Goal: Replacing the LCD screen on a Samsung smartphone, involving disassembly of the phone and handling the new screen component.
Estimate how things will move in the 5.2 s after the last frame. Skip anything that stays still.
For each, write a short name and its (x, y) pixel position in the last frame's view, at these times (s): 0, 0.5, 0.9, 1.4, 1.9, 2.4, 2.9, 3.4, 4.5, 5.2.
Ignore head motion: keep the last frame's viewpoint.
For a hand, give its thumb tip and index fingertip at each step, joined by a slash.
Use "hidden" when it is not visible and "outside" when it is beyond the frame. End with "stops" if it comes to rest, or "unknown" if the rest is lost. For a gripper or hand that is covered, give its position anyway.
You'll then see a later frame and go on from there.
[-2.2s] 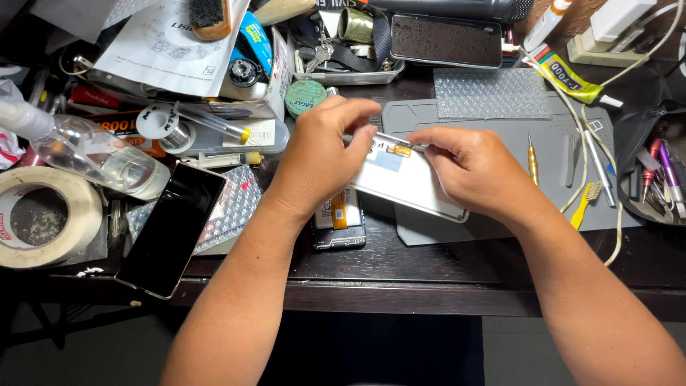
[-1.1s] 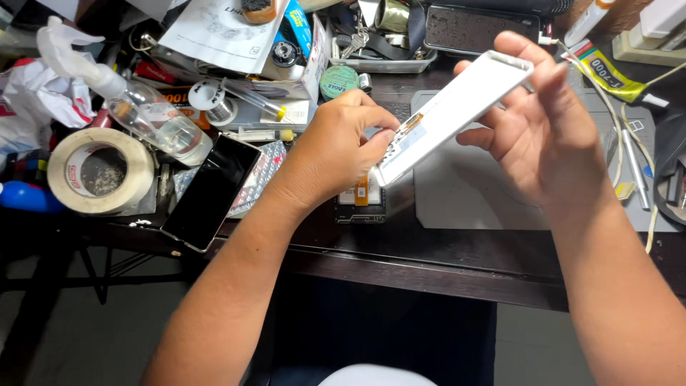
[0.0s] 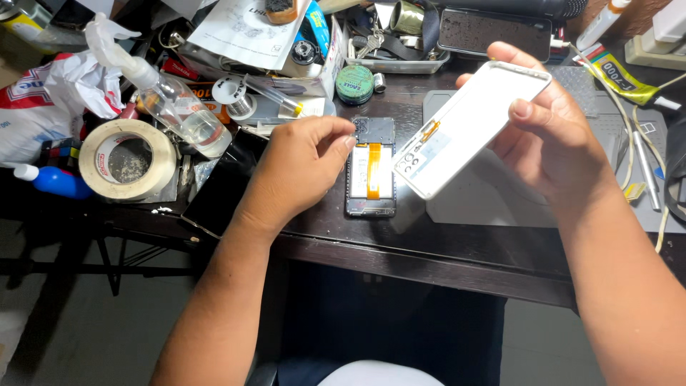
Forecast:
white phone back cover: (472, 130) (470, 127) (535, 113) (564, 137) (558, 138) (554, 139) (538, 164) (511, 169) (499, 170) (499, 170)
backless smartphone with yellow screen tab: (371, 166) (371, 166) (378, 179) (389, 186) (398, 178) (391, 172) (402, 195) (427, 197) (414, 205) (424, 186)
left hand: (349, 140)/(354, 130) (350, 170)/(350, 157) (358, 168)/(400, 169) (382, 158)/(393, 165) (362, 148)/(397, 156) (360, 148)/(373, 144) (357, 162)/(350, 172) (389, 192)/(365, 197) (372, 201)/(349, 210) (393, 184)/(367, 189)
right hand: (516, 110)/(494, 52) (519, 102)/(493, 54) (608, 63)/(526, 60) (619, 80)/(547, 79) (615, 80)/(546, 88) (606, 84)/(546, 90) (550, 124)/(519, 117) (517, 133)/(504, 125) (519, 123)/(517, 110) (420, 222)/(406, 214)

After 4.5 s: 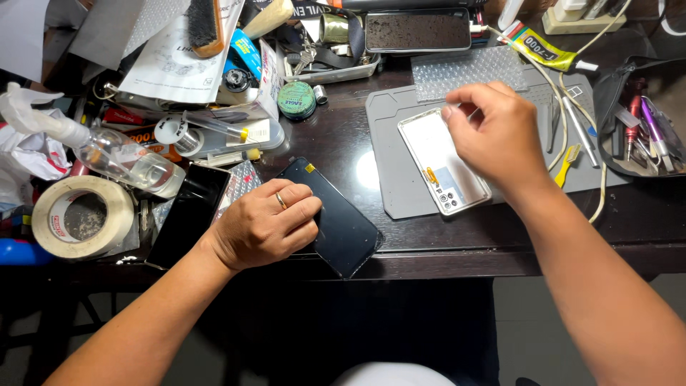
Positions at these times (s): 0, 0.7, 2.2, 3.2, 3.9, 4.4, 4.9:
backless smartphone with yellow screen tab: (331, 217) (340, 195) (333, 179) (357, 210) (356, 209) (354, 209) (362, 219)
left hand: (320, 213)/(302, 225) (335, 193)/(314, 202) (324, 190)/(330, 185) (340, 212)/(346, 209) (343, 211)/(351, 208) (336, 214)/(343, 212) (349, 220)/(356, 217)
right hand: (450, 110)/(446, 99) (373, 224)/(362, 217) (375, 206)/(350, 200) (378, 190)/(370, 187) (380, 192)/(375, 190) (385, 177)/(373, 184) (383, 152)/(381, 158)

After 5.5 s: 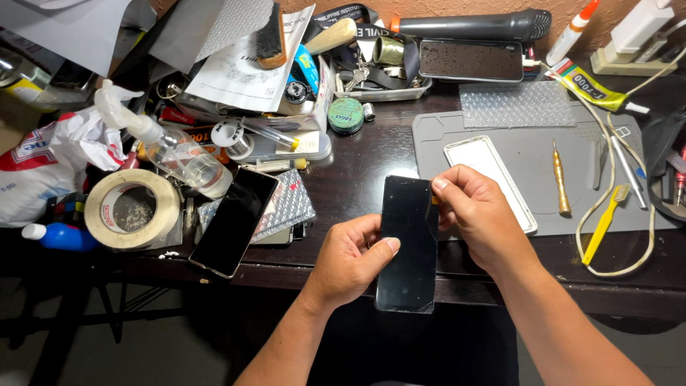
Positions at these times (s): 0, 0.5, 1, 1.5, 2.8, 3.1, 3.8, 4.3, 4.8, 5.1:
backless smartphone with yellow screen tab: (407, 244) (409, 245) (409, 249) (410, 255) (393, 227) (383, 216) (369, 209) (366, 210) (370, 203) (361, 199)
left hand: (397, 241)/(402, 241) (396, 243)/(402, 242) (396, 247)/(403, 251) (395, 248)/(401, 257) (375, 224)/(385, 217) (361, 222)/(370, 216) (345, 212)/(359, 212) (341, 208)/(357, 209) (348, 212)/(363, 219) (337, 199)/(351, 204)
right hand: (433, 181)/(428, 191) (433, 182)/(428, 191) (398, 183)/(390, 179) (394, 189)/(397, 191) (414, 209)/(409, 209) (408, 210)/(401, 227) (397, 236)/(389, 231) (396, 233)/(388, 228) (408, 211)/(401, 227) (398, 255)/(384, 218)

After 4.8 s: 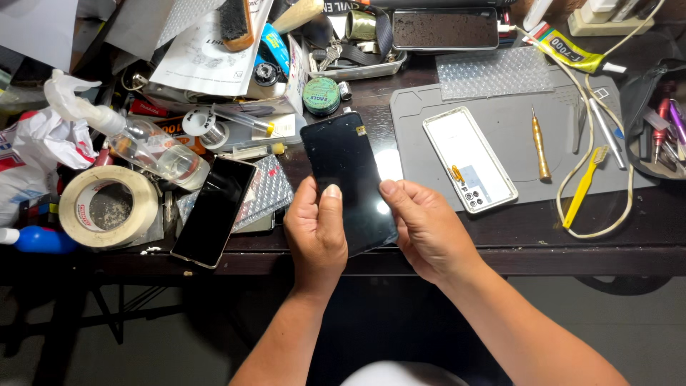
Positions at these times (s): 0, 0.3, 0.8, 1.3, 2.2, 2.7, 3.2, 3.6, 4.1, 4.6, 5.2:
backless smartphone with yellow screen tab: (348, 182) (338, 178) (349, 172) (353, 171) (352, 171) (350, 171) (363, 176) (356, 173) (352, 175) (354, 177) (362, 178)
left hand: (326, 193)/(342, 198) (314, 181)/(328, 185) (371, 188)/(347, 156) (378, 186)/(351, 157) (377, 190)/(351, 161) (376, 188)/(349, 157) (387, 199)/(362, 165) (381, 196)/(359, 163) (377, 194)/(353, 162) (381, 194)/(355, 164) (385, 198)/(363, 165)
right hand: (388, 188)/(382, 205) (376, 231)/(362, 195) (387, 230)/(380, 194) (396, 220)/(397, 184) (392, 203)/(397, 182) (390, 225)/(392, 190) (396, 175)/(390, 178) (392, 218)/(396, 183) (389, 228)/(394, 180) (387, 189)/(391, 176) (399, 166)/(393, 167)

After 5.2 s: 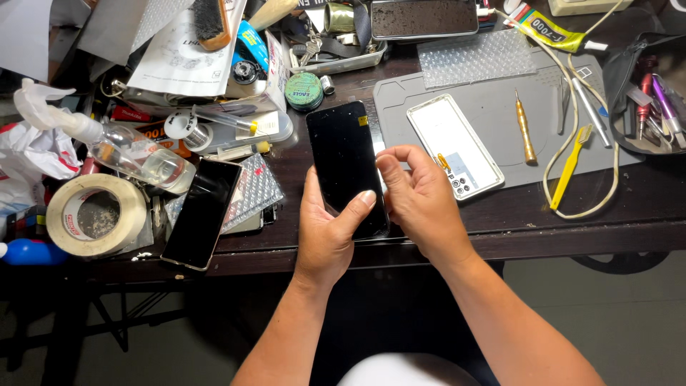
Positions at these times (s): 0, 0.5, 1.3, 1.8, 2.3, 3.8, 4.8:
backless smartphone with yellow screen tab: (347, 170) (341, 171) (302, 168) (308, 159) (335, 159) (353, 150) (349, 146)
left hand: (371, 189)/(347, 158) (367, 189)/(341, 158) (333, 182)/(292, 150) (340, 177)/(297, 142) (357, 187)/(334, 151) (367, 176)/(352, 136) (370, 167)/(349, 136)
right hand: (383, 156)/(378, 158) (421, 168)/(414, 205) (366, 208)/(350, 205) (362, 214)/(350, 219) (358, 225)/(360, 232) (367, 224)/(365, 231) (381, 200)/(357, 215)

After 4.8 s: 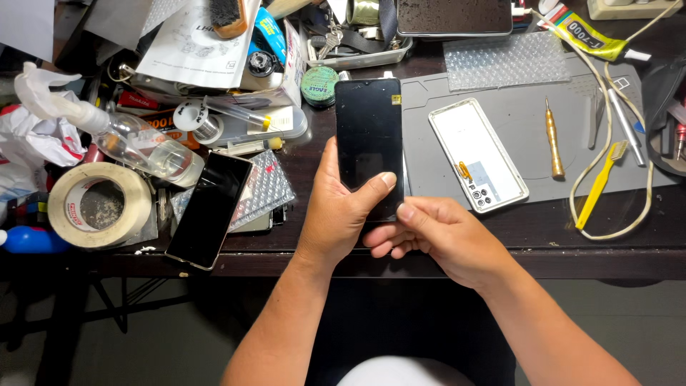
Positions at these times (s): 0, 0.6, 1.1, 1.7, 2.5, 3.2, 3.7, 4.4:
backless smartphone with yellow screen tab: (370, 149) (368, 155) (352, 151) (350, 152) (371, 159) (373, 152) (373, 147) (375, 145)
left hand: (392, 173)/(371, 138) (388, 181)/(368, 147) (370, 171)/(347, 137) (371, 168)/(348, 137) (395, 178)/(374, 145) (399, 174)/(375, 145) (399, 166)/(377, 141) (390, 180)/(371, 139)
right hand: (399, 207)/(372, 221) (382, 230)/(393, 222) (396, 214)/(384, 203) (394, 222)/(401, 166) (385, 232)/(411, 140) (383, 229)/(387, 154) (374, 229)/(387, 141) (399, 224)/(386, 149)

